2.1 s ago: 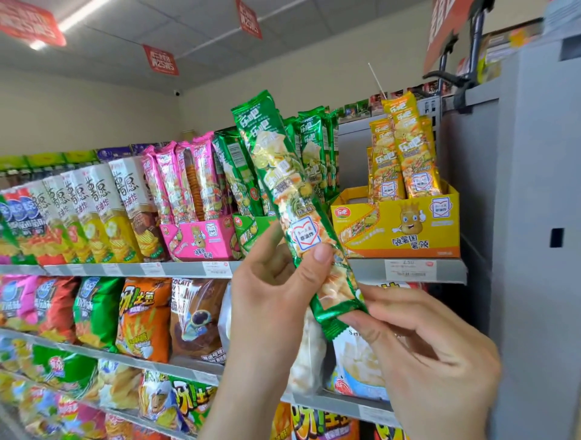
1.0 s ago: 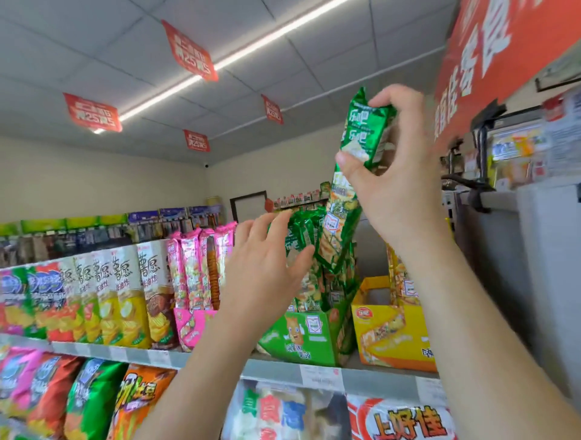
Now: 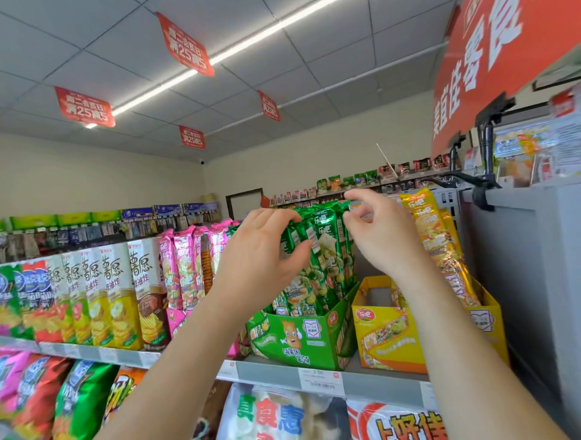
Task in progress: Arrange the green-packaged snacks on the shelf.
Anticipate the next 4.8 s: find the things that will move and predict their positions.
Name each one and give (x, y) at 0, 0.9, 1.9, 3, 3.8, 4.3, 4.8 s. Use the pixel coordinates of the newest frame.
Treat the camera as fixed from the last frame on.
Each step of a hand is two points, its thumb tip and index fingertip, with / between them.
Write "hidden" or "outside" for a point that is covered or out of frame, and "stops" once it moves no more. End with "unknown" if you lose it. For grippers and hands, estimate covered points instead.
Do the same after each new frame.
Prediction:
long green snack pack: hidden (359, 197) (326, 415) outside (417, 387) (394, 353) (368, 319)
left hand: (309, 240)/(297, 217) (306, 232)/(303, 195) (269, 291)/(273, 273) (286, 325)/(334, 344) (372, 271)/(387, 269) (340, 224)/(390, 220) (339, 200)/(333, 194)
right hand: (345, 209)/(343, 187) (367, 138)/(386, 97) (341, 421)/(321, 416) outside outside/(433, 415) outside/(394, 417) outside/(370, 378)

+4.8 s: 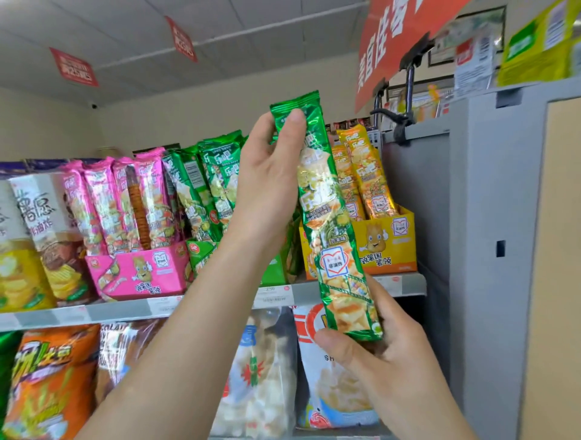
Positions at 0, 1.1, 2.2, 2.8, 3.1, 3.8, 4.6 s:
long green snack pack: (325, 218) (311, 66) (286, 187) hidden hidden hidden hidden
long green snack pack: hidden hidden hidden (331, 107) (327, 201) (354, 295) (308, 289)
left hand: (304, 98)/(284, 113) (264, 150)/(270, 126) (270, 137)/(279, 131) (279, 101)/(276, 103) (287, 104)/(292, 144) (325, 203)/(328, 197) (306, 221)/(280, 195)
right hand: (310, 347)/(325, 268) (309, 44)/(337, 2) (274, 153)/(279, 133) (332, 26)/outside (318, 140)/(321, 112) (339, 248)/(318, 221) (297, 322)/(298, 262)

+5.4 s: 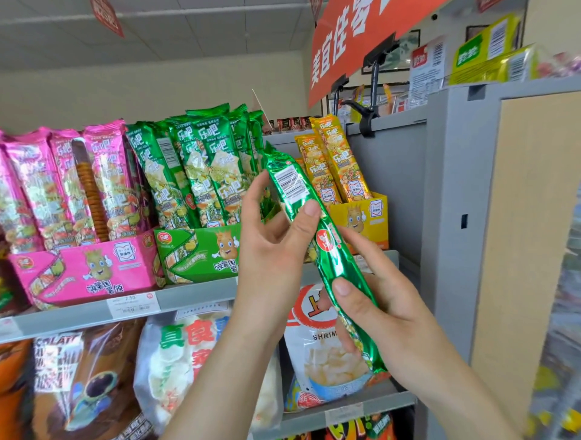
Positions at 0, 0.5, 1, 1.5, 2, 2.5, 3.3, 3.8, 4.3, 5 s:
long green snack pack: (329, 254) (325, 217) (329, 223) (330, 208) (345, 203) (331, 99) (262, 168) hidden hidden hidden
long green snack pack: hidden hidden hidden hidden hidden hidden hidden (212, 181) (214, 179) (91, 36)
left hand: (319, 203)/(281, 166) (340, 215)/(304, 174) (335, 200)/(332, 198) (324, 198)/(328, 188) (351, 209)/(354, 184) (267, 97)/(262, 80) (273, 137)/(273, 95) (257, 149)/(259, 100) (229, 157)/(230, 103) outside
right hand: (334, 286)/(335, 224) (338, 292)/(353, 215) (343, 292)/(360, 233) (367, 284)/(365, 250) (375, 180)/(390, 128) (348, 51)/(379, 15) (258, 126)/(251, 113) (265, 74)/(242, 100) (237, 129)/(243, 95) (228, 138)/(228, 80)

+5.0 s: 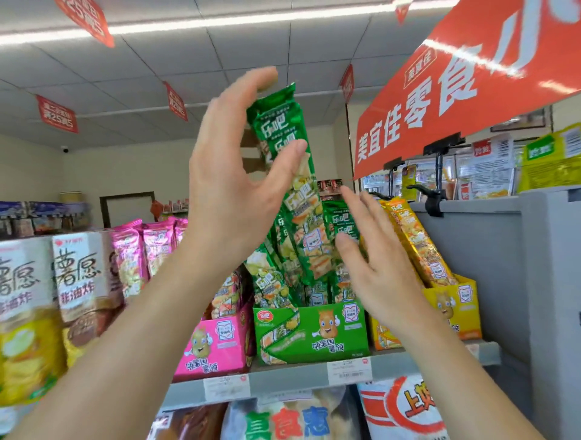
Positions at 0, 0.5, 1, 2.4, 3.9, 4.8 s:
long green snack pack: (296, 186) (310, 329) (339, 384) outside (464, 393) (439, 365)
left hand: (298, 140)/(268, 80) (296, 209)/(282, 250) (304, 269)/(316, 291) outside outside/(496, 418) outside
right hand: (334, 231)/(338, 185) (331, 417)/(320, 332) (379, 348)/(379, 351) outside outside (405, 305)/(430, 249)

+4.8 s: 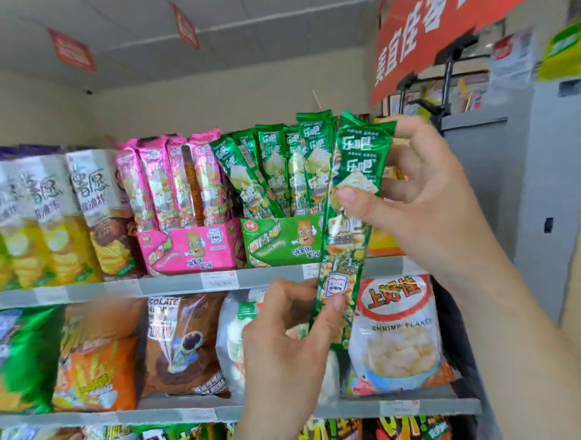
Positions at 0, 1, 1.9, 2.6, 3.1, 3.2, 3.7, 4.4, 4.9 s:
long green snack pack: (349, 231) (281, 152) (292, 173) stops
long green snack pack: hidden hidden hidden (292, 129) (237, 10) outside outside (390, 189) (432, 250)
left hand: (347, 305)/(321, 302) (282, 106)/(276, 84) (294, 131)/(293, 129) (290, 70)/(287, 76) outside outside outside (356, 42)/(343, 75) (448, 192)/(402, 130)
right hand: (338, 190)/(365, 136) (278, 116)/(285, 93) (301, 140)/(296, 116) (297, 125)/(300, 132) (282, 90)/(294, 76) (281, 62)/(299, 29) (328, 40)/(344, 1) (421, 237)/(389, 218) (492, 300)/(428, 304)

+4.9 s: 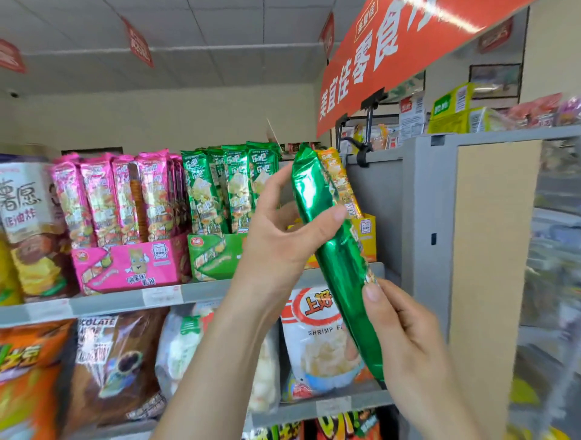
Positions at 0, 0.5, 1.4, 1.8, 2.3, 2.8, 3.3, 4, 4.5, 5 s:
long green snack pack: (338, 259) (318, 241) (322, 247) (330, 244) (364, 292) (317, 261) (287, 189) (229, 101) hidden hidden
left hand: (348, 214)/(318, 166) (310, 196)/(276, 176) (344, 258)/(330, 240) (371, 302)/(320, 245) (345, 329)/(360, 300) (320, 306)/(310, 266) (251, 174)/(256, 178) (229, 158)/(241, 149) (239, 159)/(227, 149) (232, 146)/(229, 161)
right hand: (374, 292)/(338, 302) (351, 323)/(332, 295) (384, 341)/(360, 299) (373, 338)/(361, 301) (365, 284)/(376, 231) (310, 222)/(335, 178) (281, 123)/(292, 95) (223, 78)/(222, 39) (225, 136)/(239, 158) (230, 150)/(243, 161)

